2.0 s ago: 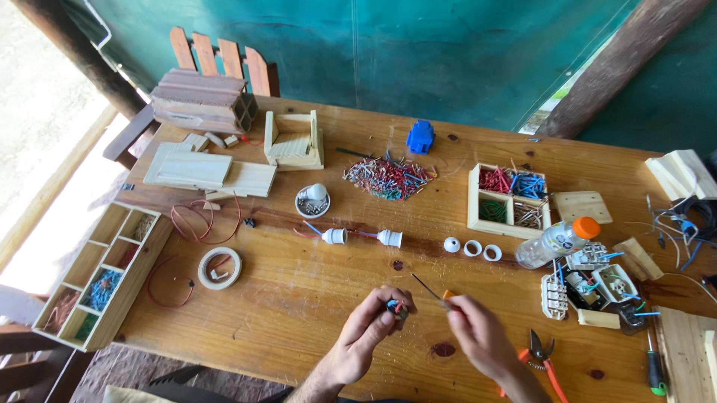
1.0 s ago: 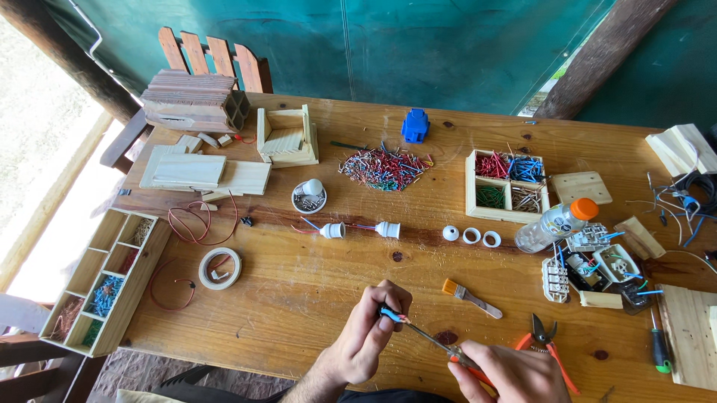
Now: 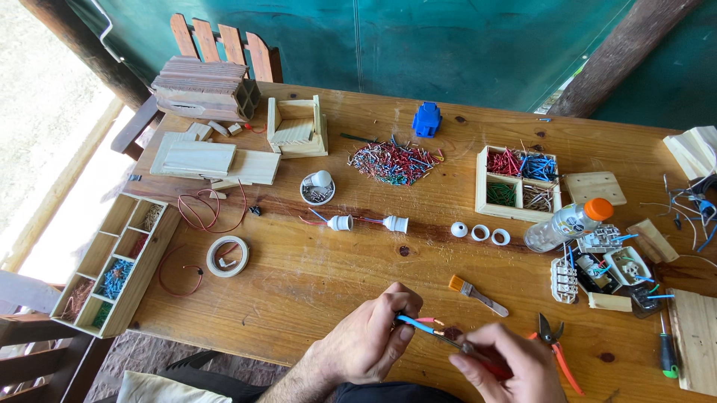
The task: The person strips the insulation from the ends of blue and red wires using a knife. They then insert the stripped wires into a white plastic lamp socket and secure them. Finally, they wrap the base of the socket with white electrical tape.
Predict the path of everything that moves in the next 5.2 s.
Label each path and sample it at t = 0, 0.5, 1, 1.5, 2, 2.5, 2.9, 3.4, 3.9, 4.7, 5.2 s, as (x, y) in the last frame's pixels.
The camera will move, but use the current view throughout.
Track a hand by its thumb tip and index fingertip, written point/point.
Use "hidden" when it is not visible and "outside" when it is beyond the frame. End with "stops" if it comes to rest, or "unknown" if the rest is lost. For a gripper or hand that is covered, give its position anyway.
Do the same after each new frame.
red-handled screwdriver: (464, 348) (464, 349) (460, 349) (455, 345) (451, 348) (458, 343) (455, 345) (460, 341) (474, 340) (484, 297) (491, 314)
metal lamp socket core with blue and red wires: (401, 319) (401, 319) (402, 320) (397, 313) (396, 314) (395, 309) (398, 310) (403, 308) (405, 315) (419, 327) (420, 328)
left hand: (409, 326)/(411, 312) (412, 329)/(413, 313) (410, 328)/(414, 316) (399, 322)/(407, 314) (395, 328)/(408, 315) (406, 322)/(416, 300) (408, 314)/(417, 309) (412, 316)/(410, 313) (421, 330)/(427, 288) (436, 347)/(433, 322) (438, 343)/(431, 324)
right hand: (452, 357)/(469, 356) (458, 354)/(455, 351) (459, 347)/(445, 363) (447, 346)/(444, 351) (443, 350)/(436, 344) (449, 355)/(454, 348) (454, 352)/(451, 346) (456, 351)/(464, 348) (461, 354)/(470, 337) (452, 308)/(445, 307) (455, 314)/(450, 315)

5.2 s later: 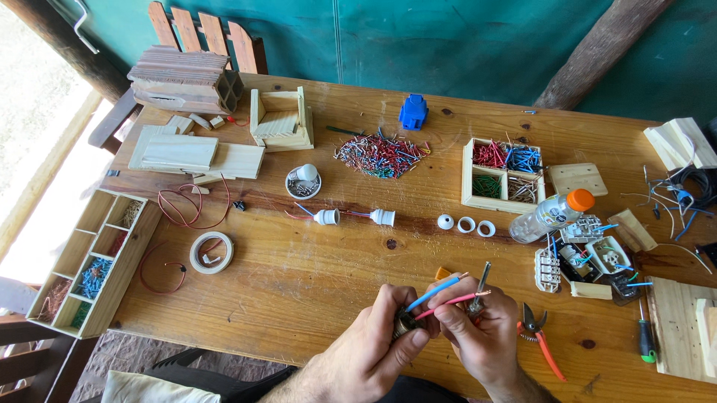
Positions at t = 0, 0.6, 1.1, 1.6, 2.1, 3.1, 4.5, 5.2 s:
red-handled screwdriver: (476, 305) (468, 308) (462, 319) (468, 356) (455, 350) (456, 349) (434, 341) (418, 336)
metal lamp socket core with blue and red wires: (406, 320) (407, 321) (390, 306) (386, 310) (380, 310) (415, 308) (384, 296) (375, 296)
left hand: (423, 335)/(417, 317) (424, 338)/(415, 316) (387, 320)/(398, 309) (385, 320)/(388, 309) (382, 319)/(387, 312) (414, 313)/(417, 306) (387, 303)/(393, 295) (379, 304)/(381, 296)
right hand: (441, 306)/(436, 307) (434, 312)/(427, 309) (447, 326)/(434, 295) (463, 355)/(466, 336) (444, 351)/(455, 335) (449, 352)/(446, 330) (424, 345)/(435, 335) (406, 343)/(405, 345)

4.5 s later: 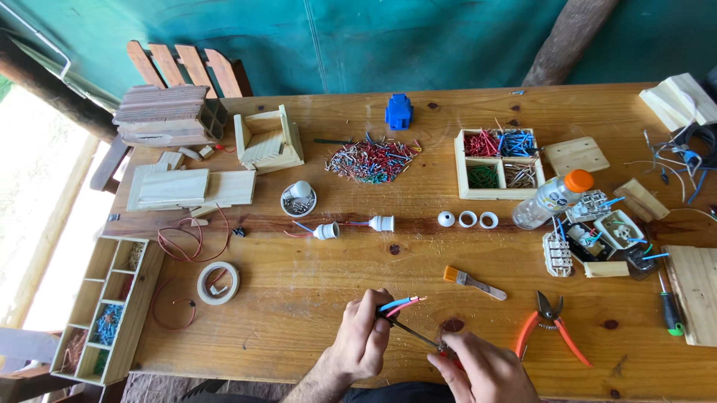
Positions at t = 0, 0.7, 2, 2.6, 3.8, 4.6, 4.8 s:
red-handled screwdriver: (441, 349) (425, 346) (422, 340) (417, 347) (415, 339) (481, 258) (485, 262)
metal lamp socket core with blue and red wires: (383, 311) (374, 313) (363, 310) (362, 323) (375, 307) (372, 293) (381, 293)
left hand: (387, 319)/(393, 308) (379, 321)/(382, 310) (364, 320)/(368, 309) (366, 333)/(365, 325) (376, 317)/(375, 314) (378, 288)/(380, 290) (383, 288)/(386, 285)
right hand: (432, 355)/(442, 343) (413, 355)/(414, 356) (404, 345)/(410, 346) (406, 332)/(414, 354) (410, 333)/(395, 326) (470, 263)/(475, 251) (419, 287)/(418, 271)

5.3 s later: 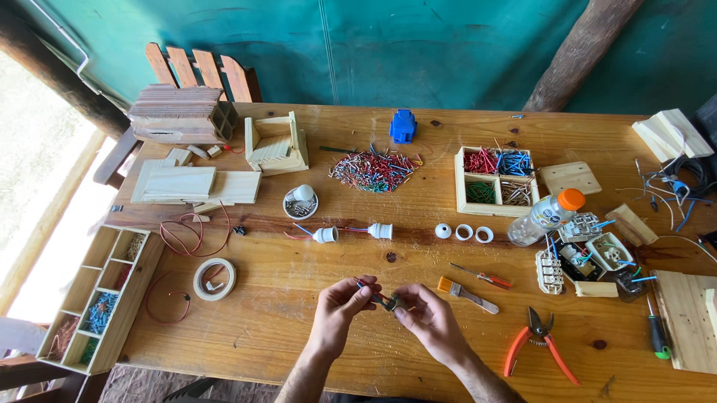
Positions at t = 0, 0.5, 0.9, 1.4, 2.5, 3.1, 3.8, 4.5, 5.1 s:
metal lamp socket core with blue and red wires: (388, 302) (399, 310) (405, 324) (433, 322) (498, 325) (486, 306) (451, 314) (436, 316) (428, 320)
white plastic socket cap: (443, 231) (443, 231) (443, 231) (443, 231) (443, 234) (414, 260) (384, 277) (380, 291) (385, 299)
left hand: (371, 290)/(375, 281) (361, 291)/(371, 288) (360, 295)/(371, 306) (344, 280)/(352, 296) (439, 244)/(440, 229) (403, 268)/(414, 252) (374, 288)/(382, 268) (371, 295)/(386, 281) (382, 308)/(390, 288)
right hand: (394, 314)/(393, 299) (389, 318)/(397, 300) (398, 330)/(409, 313) (425, 331)/(432, 314) (479, 321)/(481, 314) (461, 302)/(465, 294) (426, 310)/(427, 305) (416, 311)/(416, 304) (409, 312)/(406, 308)

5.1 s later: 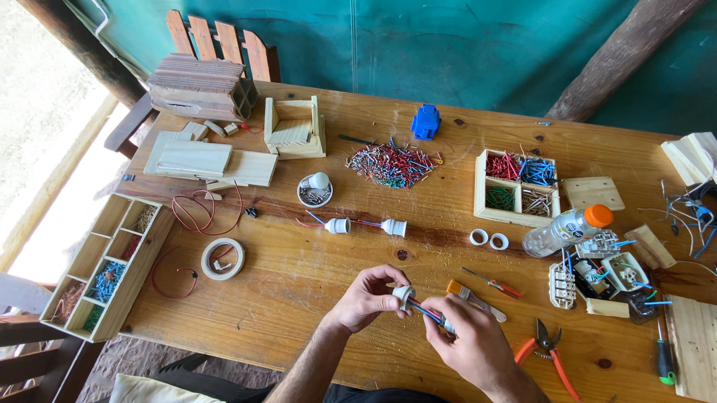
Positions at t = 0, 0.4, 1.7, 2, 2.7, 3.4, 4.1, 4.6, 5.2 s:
metal lamp socket core with blue and red wires: (445, 324) (456, 316) (470, 332) (467, 334) (464, 339) (452, 316) (439, 319) (439, 321) (440, 315)
white plastic socket cap: (403, 298) (413, 302) (436, 311) (443, 315) (449, 331) (439, 300) (430, 308) stops
left hand: (397, 306)/(406, 286) (412, 312)/(415, 288) (430, 322)/(428, 299) (435, 330)/(435, 304) (434, 333)/(438, 315) (417, 288)/(424, 290) (413, 317)/(417, 280) (413, 317)/(419, 294) (414, 321)/(418, 296)
right hand: (426, 313)/(424, 308) (432, 317)/(435, 309) (445, 328)/(449, 319) (444, 330)/(450, 326) (449, 341)/(459, 317) (429, 317)/(445, 288) (425, 332)/(443, 306) (432, 339)/(447, 311) (442, 329)/(447, 311)

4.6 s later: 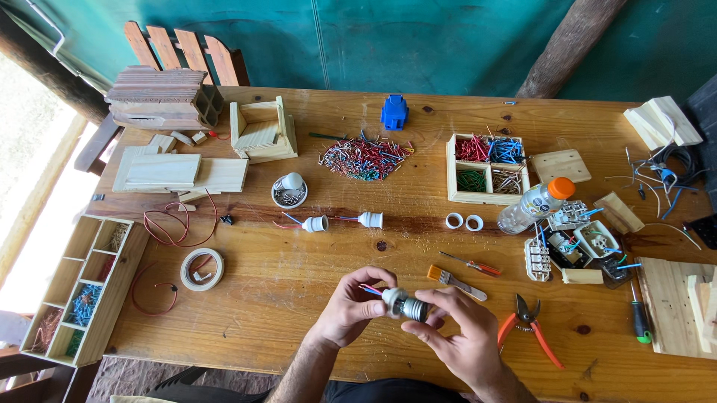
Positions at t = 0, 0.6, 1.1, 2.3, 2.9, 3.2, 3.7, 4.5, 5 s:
metal lamp socket core with blue and red wires: (412, 308) (413, 302) (412, 301) (413, 305) (413, 301) (411, 303) (406, 306) (392, 315) (393, 308)
white plastic socket cap: (394, 300) (392, 298) (392, 298) (396, 298) (394, 293) (394, 294) (388, 297) (376, 307) (377, 302)
left hand: (387, 307)/(393, 284) (388, 311)/(392, 286) (388, 314)/(391, 288) (387, 303)/(398, 285) (385, 295)/(398, 283) (385, 299)/(396, 284) (381, 303)/(389, 286) (370, 319)/(377, 294) (372, 318)/(376, 292)
right hand: (406, 327)/(418, 298) (416, 316)/(420, 298) (414, 314)/(419, 299) (415, 320)/(420, 296) (412, 314)/(421, 292) (412, 316)/(421, 294) (406, 317)/(411, 295) (397, 327)/(393, 302) (396, 320)/(395, 294)

